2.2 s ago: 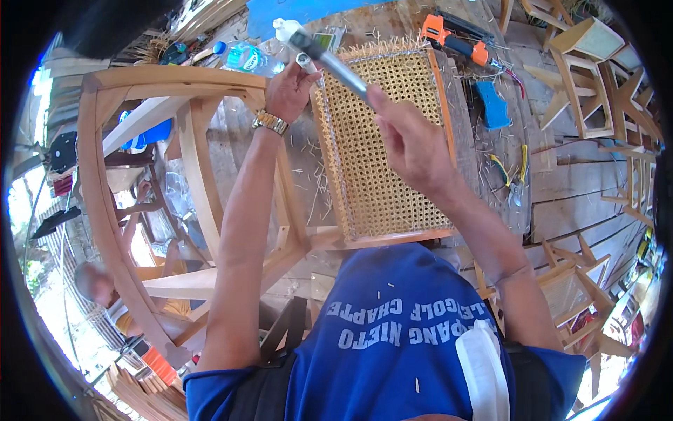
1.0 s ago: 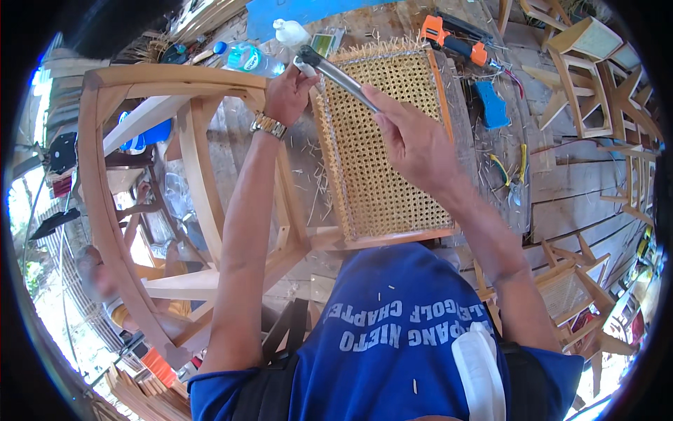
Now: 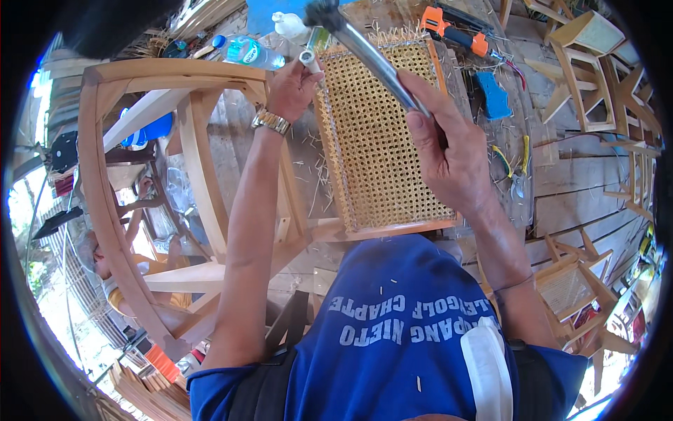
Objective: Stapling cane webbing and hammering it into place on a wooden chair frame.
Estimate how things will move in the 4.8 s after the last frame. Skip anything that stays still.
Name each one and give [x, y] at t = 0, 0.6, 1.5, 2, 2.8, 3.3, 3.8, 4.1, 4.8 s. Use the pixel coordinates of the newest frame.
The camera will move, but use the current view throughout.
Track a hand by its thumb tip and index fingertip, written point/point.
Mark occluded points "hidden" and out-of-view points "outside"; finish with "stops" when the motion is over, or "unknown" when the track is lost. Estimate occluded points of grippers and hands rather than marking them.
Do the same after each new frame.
metal-shafted hammer: [374, 63] [363, 73] [384, 62] [361, 81] [372, 74] [384, 87] [388, 91] [363, 98] [400, 97]
white-handled chisel: [312, 65] [312, 68] [325, 66] [319, 71] [327, 74] [304, 85] [323, 81] [325, 85] [312, 93]
left hand: [319, 75]/[319, 66] [320, 77]/[319, 69] [328, 78]/[326, 70] [324, 82]/[323, 74] [328, 86]/[328, 76] [321, 90]/[321, 83] [328, 93]/[326, 85] [330, 90]/[330, 81] [320, 99]/[322, 91]
right hand: [411, 117]/[405, 76] [393, 117]/[387, 87] [412, 121]/[409, 82] [394, 119]/[389, 90] [400, 131]/[397, 98] [410, 136]/[406, 104] [415, 140]/[412, 106] [397, 140]/[390, 111] [421, 144]/[423, 111]

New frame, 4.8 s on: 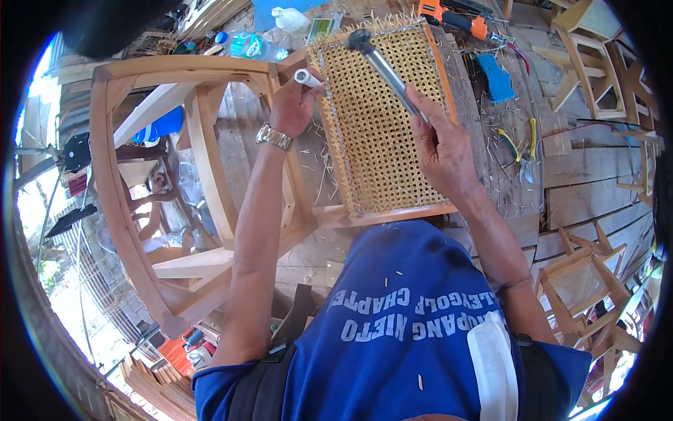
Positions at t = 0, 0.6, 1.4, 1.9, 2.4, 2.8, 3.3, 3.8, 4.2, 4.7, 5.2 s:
metal-shafted hammer: [389, 76] [353, 86] [362, 75] [374, 92] [380, 100] [349, 103] [417, 102] [370, 121] [353, 97] [374, 102] [390, 115]
white-handled chisel: [310, 81] [320, 79] [319, 82] [311, 91] [313, 94] [317, 93] [300, 115] [315, 96] [319, 98] [311, 102] [313, 100]
left hand: [318, 87]/[319, 78] [326, 89]/[324, 80] [326, 92]/[325, 85] [318, 97]/[321, 88] [321, 100]/[322, 91] [323, 100]/[323, 89] [310, 116]/[309, 108] [319, 106]/[322, 97] stops
right hand: [414, 121]/[413, 87] [390, 126]/[378, 96] [400, 131]/[397, 97] [402, 142]/[397, 108] [411, 144]/[407, 112] [391, 144]/[379, 115] [435, 152]/[437, 119] [407, 170]/[402, 138] [397, 159]/[389, 125] [403, 144]/[398, 115] [418, 161]/[415, 130]

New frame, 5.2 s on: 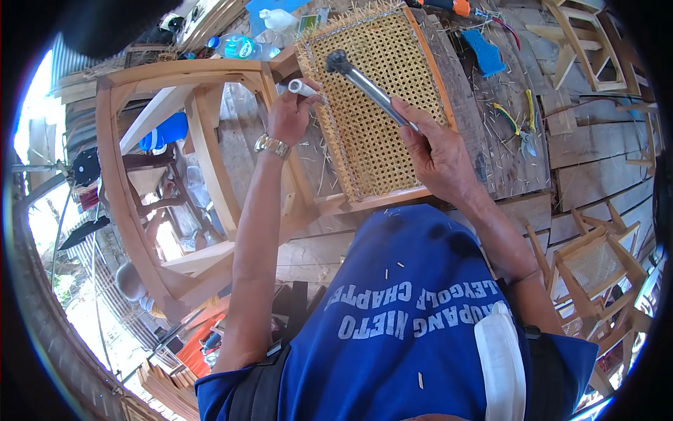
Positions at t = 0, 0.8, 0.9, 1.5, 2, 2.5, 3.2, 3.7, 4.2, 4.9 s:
metal-shafted hammer: [371, 91] [358, 80] [380, 82] [343, 105] [390, 92] [367, 88] [392, 99] [368, 91] [372, 111] [368, 132]
white-handled chisel: [305, 91] [308, 89] [297, 98] [310, 94] [297, 102] [322, 98] [312, 108] [332, 104] [323, 104] [333, 110]
left hand: [315, 98]/[315, 88] [316, 97]/[318, 89] [311, 100]/[313, 93] [322, 100]/[321, 90] [312, 106]/[312, 96] [327, 106]/[326, 99] [321, 115]/[323, 105] [334, 112]/[332, 102] [329, 113]/[328, 103] [337, 116]/[333, 108]
right hand: [405, 133]/[397, 101] [394, 121]/[384, 93] [410, 126]/[404, 95] [387, 135]/[376, 107] [416, 135]/[411, 104] [405, 146]/[399, 113] [420, 142]/[415, 112] [404, 152]/[398, 118] [404, 149]/[395, 122] [414, 164]/[410, 138]

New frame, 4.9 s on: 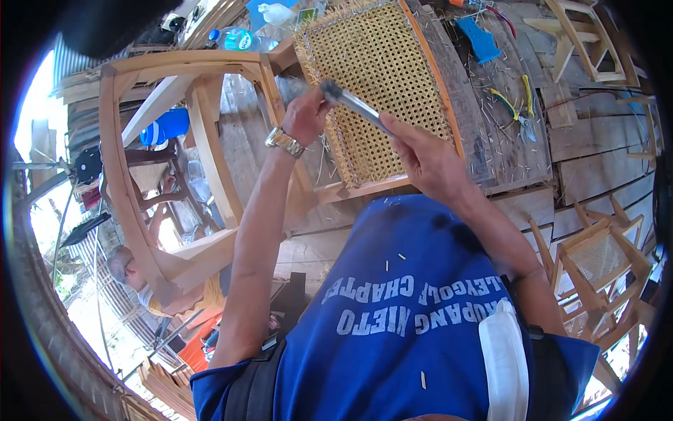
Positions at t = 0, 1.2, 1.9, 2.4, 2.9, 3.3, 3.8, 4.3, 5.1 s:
metal-shafted hammer: [361, 109] [363, 105] [379, 103] [358, 116] [398, 108] [385, 105] [371, 99] [355, 123] [376, 104]
white-handled chisel: [329, 97] [326, 102] [322, 111] [327, 107] [308, 128] [307, 119] [327, 110] [326, 113] [326, 119]
left hand: [333, 102]/[329, 94] [330, 112]/[331, 101] [329, 118]/[330, 109] [332, 117]/[330, 108] [319, 129]/[321, 119] [318, 124]/[322, 114] [332, 121]/[332, 110] [329, 120]/[331, 112] [334, 127]/[333, 118]
right hand: [408, 141]/[402, 113] [400, 147]/[392, 121] [416, 144]/[411, 113] [399, 151]/[389, 123] [429, 141]/[423, 114] [420, 141]/[410, 112] [413, 143]/[403, 111] [397, 155]/[383, 129] [415, 147]/[406, 113]

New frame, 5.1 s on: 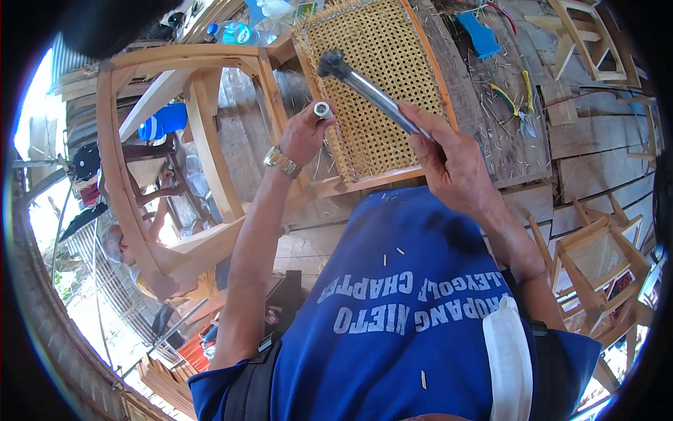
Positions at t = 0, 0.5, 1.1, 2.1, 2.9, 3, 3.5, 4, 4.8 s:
metal-shafted hammer: [375, 97] [359, 128] [398, 111] [390, 120] [381, 110] [368, 123] [371, 122] [385, 119] [397, 120]
white-handled chisel: [325, 112] [328, 119] [317, 117] [316, 127] [327, 124] [329, 124] [323, 130] [320, 136] [320, 144]
left hand: [333, 120]/[332, 111] [331, 124]/[336, 114] [326, 126]/[329, 116] [324, 134]/[325, 124] [335, 132]/[335, 125] [335, 133]/[336, 125] [329, 139]/[332, 129] [329, 141]/[332, 132] [329, 146]/[333, 136]
right hand: [414, 140]/[406, 106] [407, 159]/[393, 134] [428, 148]/[421, 120] [426, 158]/[416, 128] [426, 174]/[421, 137] [419, 175]/[410, 140] [413, 160]/[400, 132] [422, 158]/[413, 130] [430, 160]/[422, 129]

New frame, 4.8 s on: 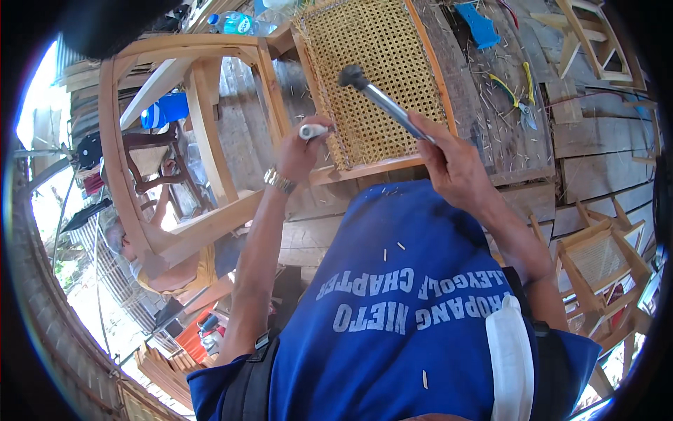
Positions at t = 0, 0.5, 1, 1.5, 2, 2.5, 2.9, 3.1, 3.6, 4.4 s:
metal-shafted hammer: [387, 104] [369, 115] [370, 127] [372, 130] [363, 135] [416, 148] [384, 156] [354, 153] [428, 133] [385, 144]
white-handled chisel: [314, 131] [322, 127] [314, 133] [330, 135] [330, 126] [316, 131] [332, 135] [327, 130] [315, 151] [322, 141]
left hand: [324, 133]/[327, 123] [330, 132]/[332, 124] [323, 136]/[327, 127] [333, 140]/[335, 130] [333, 134]/[335, 127] [327, 138]/[329, 130] [339, 143]/[338, 134] [334, 139]/[334, 131] [324, 154]/[327, 146] [330, 148]/[333, 140]
right hand: [422, 145]/[412, 113] [411, 155]/[400, 124] [419, 171]/[405, 138] [421, 177]/[410, 145] [404, 175]/[391, 151] [442, 192]/[442, 165] [425, 199]/[418, 171] [402, 178]/[387, 160] [454, 170]/[449, 145] [424, 181]/[413, 154]

